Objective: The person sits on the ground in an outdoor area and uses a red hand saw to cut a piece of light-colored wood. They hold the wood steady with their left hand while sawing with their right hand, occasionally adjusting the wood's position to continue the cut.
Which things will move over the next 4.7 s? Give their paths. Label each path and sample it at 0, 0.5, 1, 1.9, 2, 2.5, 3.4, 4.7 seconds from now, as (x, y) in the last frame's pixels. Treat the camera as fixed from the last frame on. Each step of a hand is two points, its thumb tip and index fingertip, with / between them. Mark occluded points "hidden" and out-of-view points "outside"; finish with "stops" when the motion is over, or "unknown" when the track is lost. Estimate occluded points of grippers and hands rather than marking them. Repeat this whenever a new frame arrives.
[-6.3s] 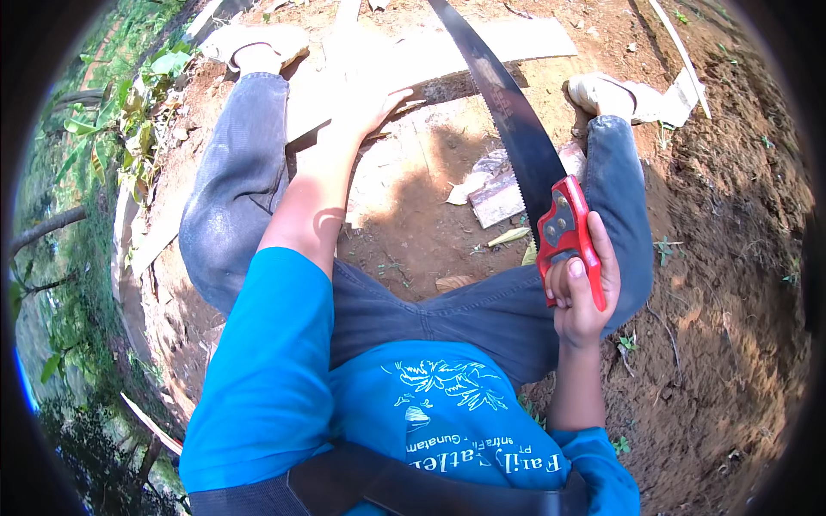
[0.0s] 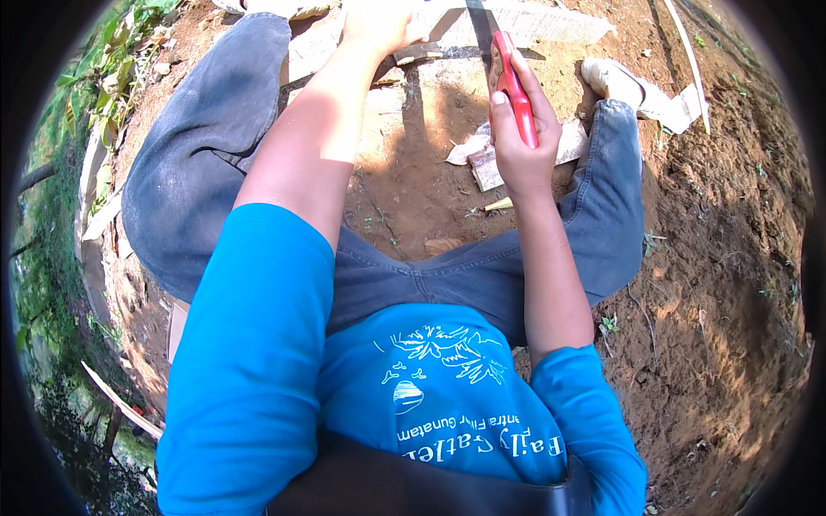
red-handled hand saw: (498, 41) (504, 34) (501, 42) (531, 97) (531, 90) (527, 52) (536, 70) (511, 74)
long light-colored wooden plank: hidden hidden (318, 44) (316, 65) (316, 59) (319, 45) (313, 50) (312, 51)
right hand: (495, 98)/(510, 60) (526, 81)/(531, 53) (496, 115)/(508, 67) (544, 164)/(551, 123) (546, 158)/(555, 118) (540, 115)/(549, 82) (563, 138)/(568, 103) (528, 142)/(537, 105)

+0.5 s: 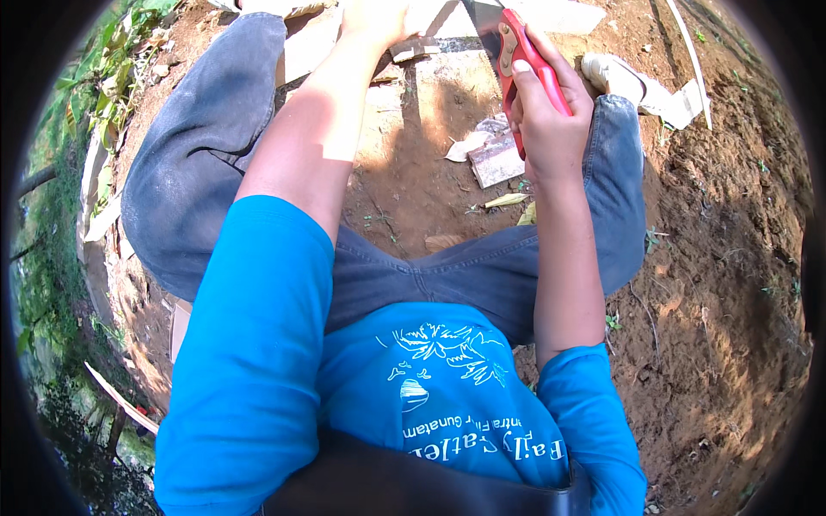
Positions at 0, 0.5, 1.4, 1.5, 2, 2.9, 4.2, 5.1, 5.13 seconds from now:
red-handled hand saw: (498, 28) (496, 37) (527, 91) (527, 85) (523, 46) (532, 64) (507, 69) (476, 57) (478, 58)
long light-colored wooden plank: hidden (314, 43) (313, 65) (312, 59) (315, 44) (309, 50) (308, 50) (313, 46) (315, 46)
right hand: (522, 75)/(527, 47) (492, 110)/(504, 62) (542, 159)/(549, 118) (544, 153)/(552, 113) (537, 110)/(546, 77) (560, 132)/(566, 97) (525, 137)/(535, 100) (487, 112)/(497, 86) (487, 112)/(497, 87)

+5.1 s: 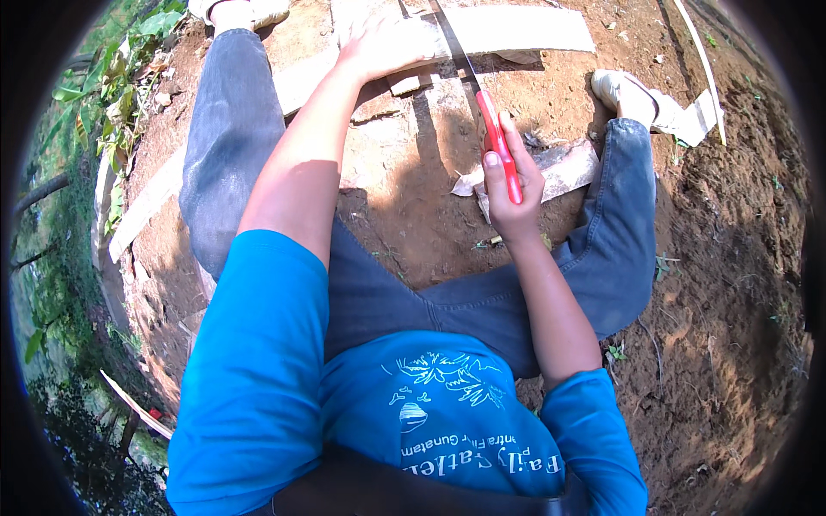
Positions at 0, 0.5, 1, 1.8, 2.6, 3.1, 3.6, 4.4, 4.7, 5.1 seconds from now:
red-handled hand saw: (479, 92) (473, 98) (489, 129) (456, 30) (505, 125) (485, 54) (471, 54) (459, 33) (462, 51) (468, 66)
right hand: (490, 155)/(501, 122) (484, 159)/(497, 124) (494, 193)/(512, 152) (480, 74)/(481, 44) (522, 191)/(537, 151) (508, 110)/(517, 76) (486, 110)/(496, 80) (468, 83)/(472, 50) (471, 106)/(481, 73) (476, 124)/(486, 90)

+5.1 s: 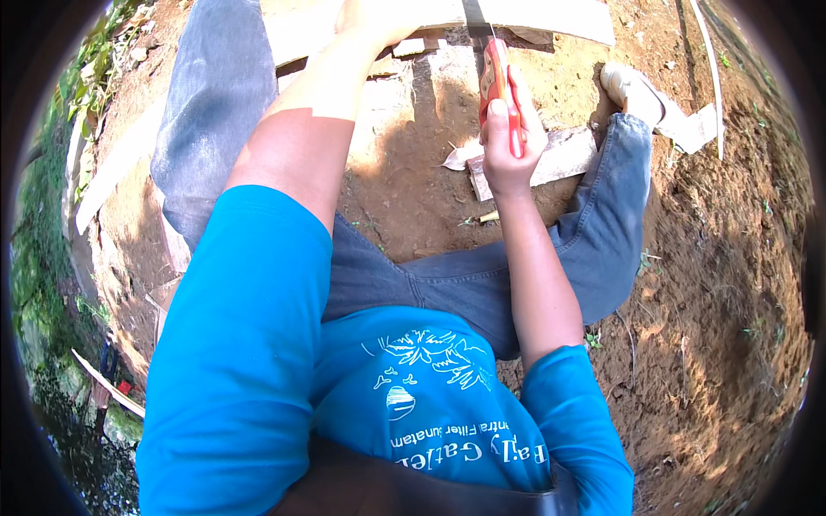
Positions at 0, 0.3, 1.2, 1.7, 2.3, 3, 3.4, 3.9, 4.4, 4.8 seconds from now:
red-handled hand saw: (494, 41) (484, 2) (483, 1) (490, 36) (505, 110) (508, 103) (487, 13) (503, 95) (481, 0) (502, 105)
left hand: (443, 17)/outside (443, 18)/outside (445, 20)/outside (444, 20)/(439, 0) (450, 20)/outside (446, 18)/outside (444, 15)/outside (441, 1)/outside outside outside
right hand: (492, 102)/(507, 69) (485, 34)/(496, 8) (483, 39)/(494, 9) (492, 96)/(510, 61) (504, 178)/(526, 140) (505, 170)/(524, 132) (493, 60)/(503, 23) (504, 158)/(521, 121) (482, 58)/(498, 26) (501, 165)/(522, 128)

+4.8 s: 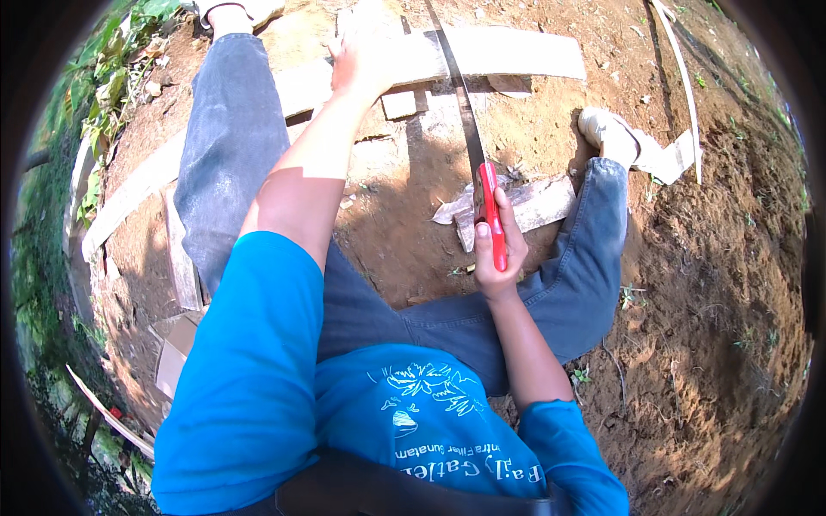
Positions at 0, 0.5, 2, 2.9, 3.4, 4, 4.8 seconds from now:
red-handled hand saw: (481, 164) (466, 84) (465, 59) (504, 161) (471, 76) (482, 122) (492, 148)
right hand: (481, 219)/(500, 184) (470, 144)/(487, 107) (468, 115)/(480, 83) (509, 223)/(527, 182) (473, 136)/(486, 102) (485, 186)/(504, 148) (492, 203)/(511, 167)

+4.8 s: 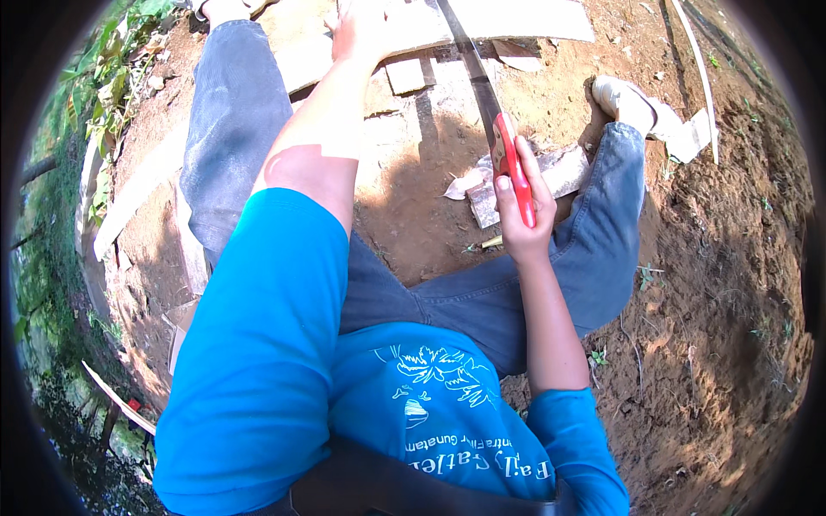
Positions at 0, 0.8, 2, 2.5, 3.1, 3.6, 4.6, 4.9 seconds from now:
red-handled hand saw: (498, 116) (500, 125) (485, 63) (469, 68) (439, 29) (488, 102) (466, 81) (497, 110)
left hand: (397, 14)/outside (400, 13)/outside (401, 11)/outside (402, 11)/outside (414, 10)/outside (399, 12)/(383, 4) (414, 19)/outside (407, 29)/(391, 4)
right hand: (502, 174)/(520, 136) (504, 187)/(520, 146) (509, 126)/(520, 85) (475, 140)/(492, 102) (438, 86)/(450, 40) (492, 162)/(513, 124) (469, 136)/(483, 104) (504, 183)/(523, 139)

